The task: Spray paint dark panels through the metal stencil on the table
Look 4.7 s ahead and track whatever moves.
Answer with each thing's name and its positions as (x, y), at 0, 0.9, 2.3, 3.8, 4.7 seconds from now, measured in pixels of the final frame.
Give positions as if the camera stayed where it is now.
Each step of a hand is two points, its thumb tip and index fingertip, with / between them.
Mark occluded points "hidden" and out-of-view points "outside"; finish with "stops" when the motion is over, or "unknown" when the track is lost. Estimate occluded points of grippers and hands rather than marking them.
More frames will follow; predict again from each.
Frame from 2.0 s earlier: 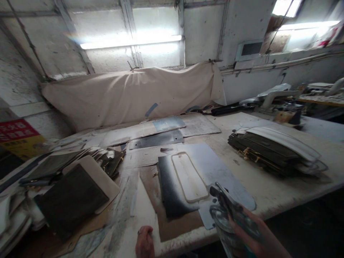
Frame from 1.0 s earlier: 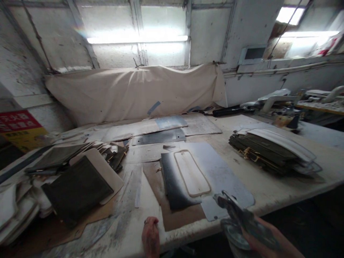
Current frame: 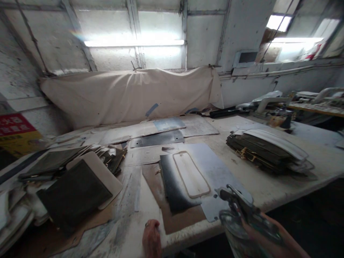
metal spray gun with teal handle: (223, 204) (223, 214) (227, 228) (243, 234) (221, 252)
left hand: (154, 227)/(159, 229) (154, 227)/(159, 228) (154, 228)/(159, 229) (155, 228)/(160, 228) (154, 237)/(159, 239)

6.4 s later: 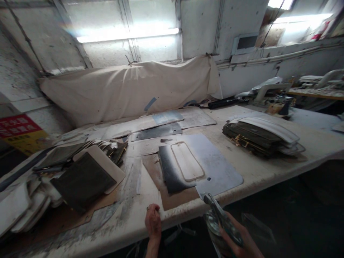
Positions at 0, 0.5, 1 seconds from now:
metal spray gun with teal handle: (218, 220) (214, 222) (232, 215)
right hand: (219, 227)/(215, 214) (215, 228)/(211, 216) (232, 217)/(227, 208)

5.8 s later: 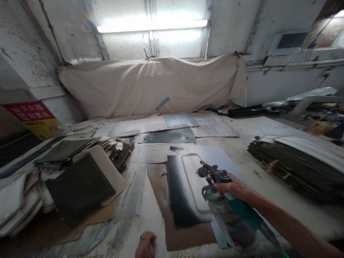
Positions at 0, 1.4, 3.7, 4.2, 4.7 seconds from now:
metal spray gun with teal handle: (221, 195) outside hidden (93, 210) (123, 210)
left hand: (149, 238)/(154, 244) (152, 254)/(158, 256) outside/(96, 253) unknown
right hand: (216, 187)/(216, 190) outside unknown

